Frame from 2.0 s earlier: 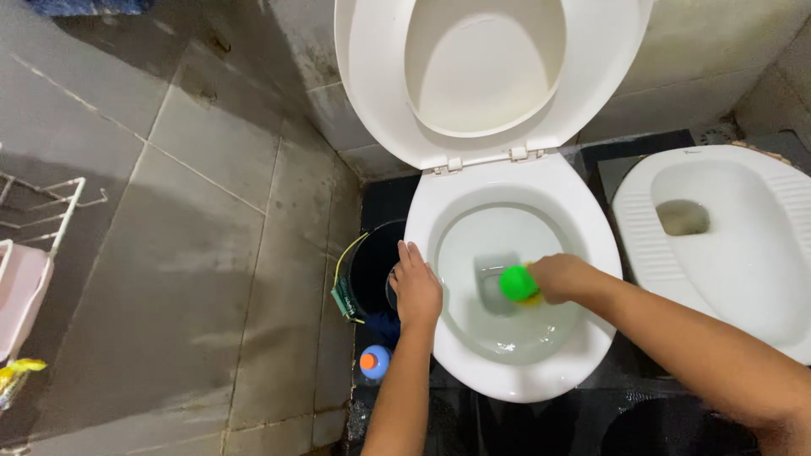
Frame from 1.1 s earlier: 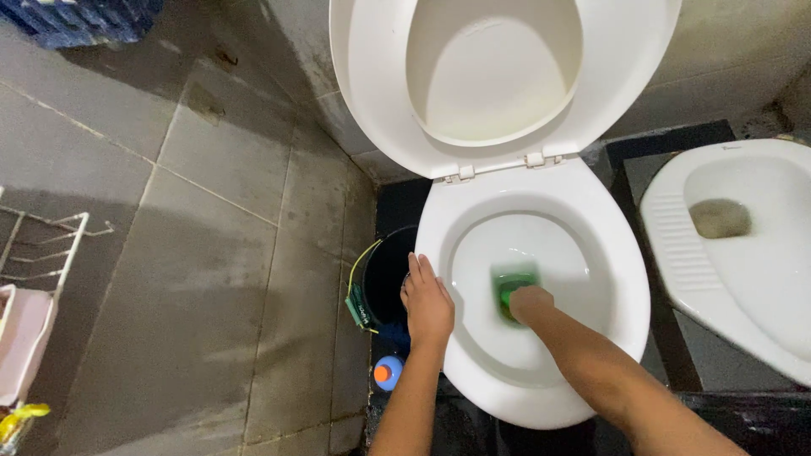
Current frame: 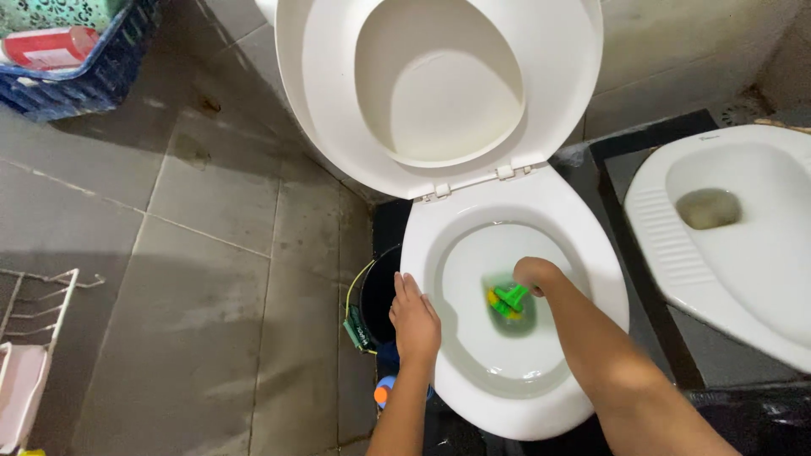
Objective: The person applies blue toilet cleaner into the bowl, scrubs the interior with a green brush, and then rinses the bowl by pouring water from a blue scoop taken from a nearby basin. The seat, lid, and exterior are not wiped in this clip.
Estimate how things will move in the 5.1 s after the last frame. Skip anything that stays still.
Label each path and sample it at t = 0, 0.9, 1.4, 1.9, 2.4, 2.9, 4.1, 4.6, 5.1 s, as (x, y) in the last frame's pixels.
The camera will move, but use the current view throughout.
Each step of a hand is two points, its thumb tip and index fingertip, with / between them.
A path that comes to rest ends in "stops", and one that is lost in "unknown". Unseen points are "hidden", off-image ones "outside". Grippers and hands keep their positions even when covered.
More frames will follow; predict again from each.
right hand: (532, 298)/(534, 301) (522, 281)/(525, 289) (523, 270)/(527, 273) (509, 283)/(507, 284) (514, 290)/(513, 293) (509, 257)/(506, 260) (507, 265)/(504, 265) (496, 268)/(493, 269) (493, 285)/(491, 286)

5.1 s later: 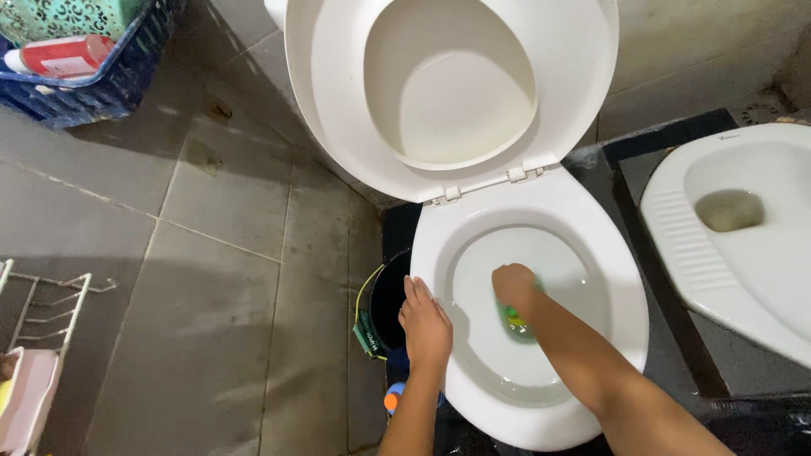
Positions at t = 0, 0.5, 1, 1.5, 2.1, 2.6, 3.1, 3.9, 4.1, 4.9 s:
right hand: (507, 289)/(505, 290) (520, 308)/(516, 307) (517, 300)/(514, 299) (527, 306)/(523, 303) (528, 302)/(523, 302) (519, 304)/(518, 305) (509, 288)/(510, 290) (510, 292)/(512, 296) (506, 283)/(507, 287) (519, 291)/(517, 291)

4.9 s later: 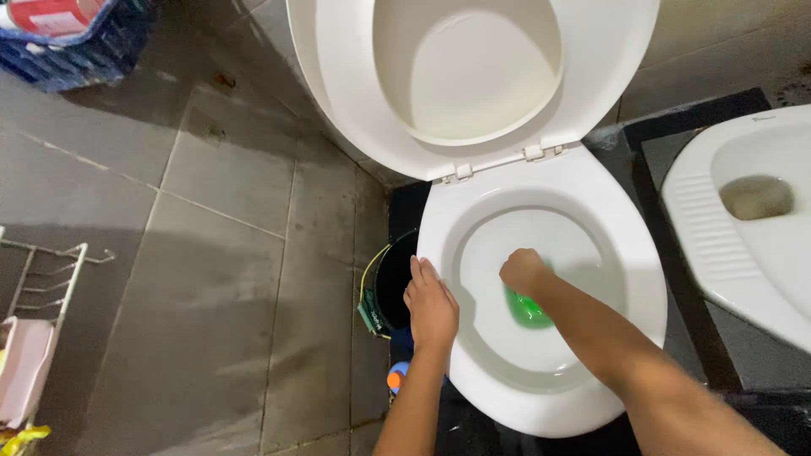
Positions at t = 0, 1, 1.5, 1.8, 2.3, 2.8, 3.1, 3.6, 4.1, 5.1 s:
green toilet brush: (528, 307) (516, 295) (530, 291) (521, 288) (518, 281) (522, 296) (525, 291) (521, 295) (525, 300) (514, 306)
right hand: (525, 281)/(523, 281) (545, 304)/(543, 302) (548, 293)/(547, 291) (540, 319)/(538, 314) (529, 302)/(529, 302) (543, 294)/(543, 294) (537, 319)/(530, 313) (528, 303)/(530, 298) (539, 295)/(538, 291) (527, 297)/(526, 295)

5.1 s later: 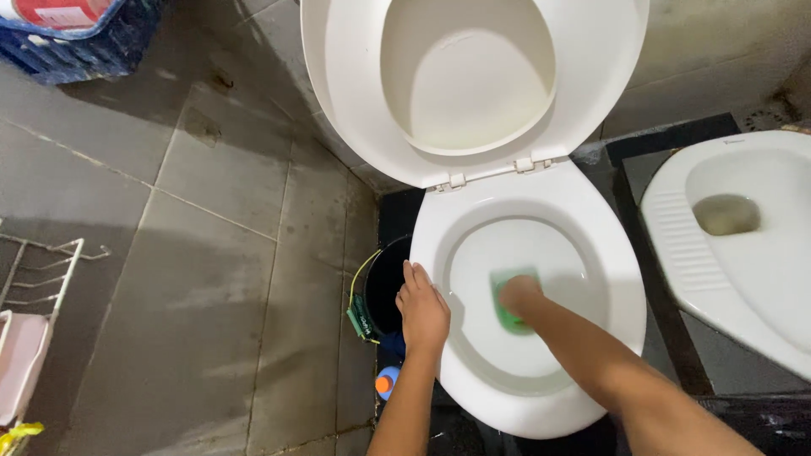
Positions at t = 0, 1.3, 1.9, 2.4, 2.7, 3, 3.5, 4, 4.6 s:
green toilet brush: (509, 314) (518, 313) (519, 310) (518, 314) (516, 313) (511, 318) (521, 316) (522, 275) (564, 314)
right hand: (522, 306)/(521, 304) (539, 303)/(535, 299) (537, 303)/(532, 303) (534, 301)/(528, 300) (527, 304)/(521, 301) (529, 314)/(522, 307) (539, 310)/(534, 303) (541, 270)/(543, 270) (580, 293)/(581, 285)

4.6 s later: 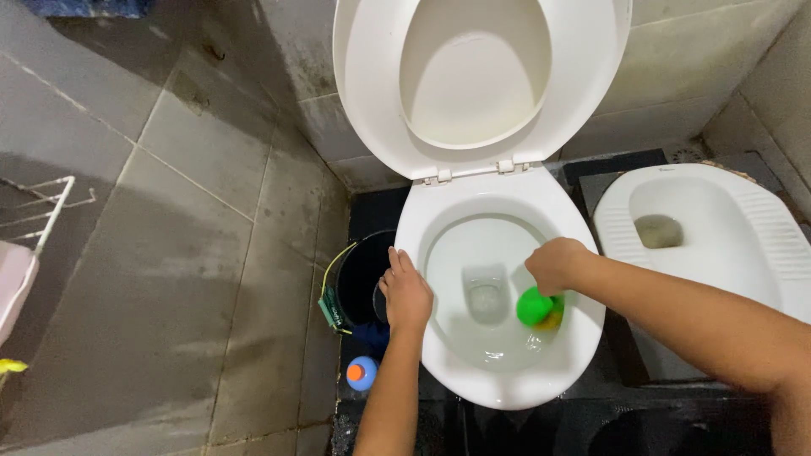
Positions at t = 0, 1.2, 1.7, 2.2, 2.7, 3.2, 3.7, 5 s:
green toilet brush: (537, 304) (483, 238) (534, 265) (523, 338) (487, 331) (474, 261) (519, 253) (649, 288)
left hand: (417, 274)/(399, 252) (417, 275)/(399, 253) (417, 274)/(399, 252) (416, 274)/(397, 252) (415, 277)/(398, 255) (416, 286)/(397, 260) (419, 283)/(402, 262) (662, 413)/(681, 381)
right hand: (553, 285)/(553, 278) (520, 249)/(504, 238) (560, 275)/(561, 271) (545, 325)/(564, 319) (510, 339)/(514, 334) (497, 297)/(492, 284) (536, 284)/(543, 272) (683, 351)/(695, 335)

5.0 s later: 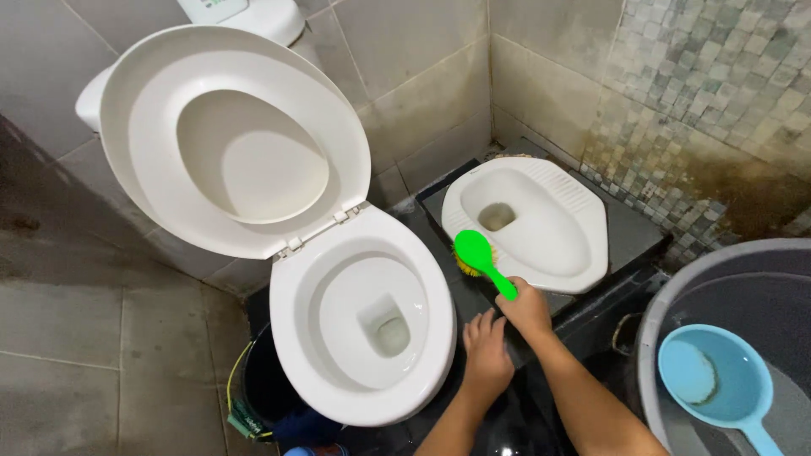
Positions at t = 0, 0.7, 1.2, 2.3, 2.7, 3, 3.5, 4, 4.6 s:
light blue water scoop: (718, 380) (718, 380) (718, 380) (718, 380) (718, 380) (718, 380) (718, 380) (718, 380) (678, 366)
left hand: (500, 349)/(501, 318) (509, 348)/(499, 316) (510, 348)/(497, 319) (519, 340)/(507, 312) (566, 318)/(548, 281) (604, 313)/(593, 275) (713, 358)/(717, 314) (714, 377)/(709, 335) (700, 382)/(696, 344)
right hand: (500, 296)/(506, 280) (512, 282)/(523, 264) (510, 285)/(523, 257) (500, 262)/(506, 246) (547, 253)/(549, 233) (626, 247)/(635, 225) (782, 322)/(802, 299) (766, 376)/(777, 388) (701, 393)/(714, 407)

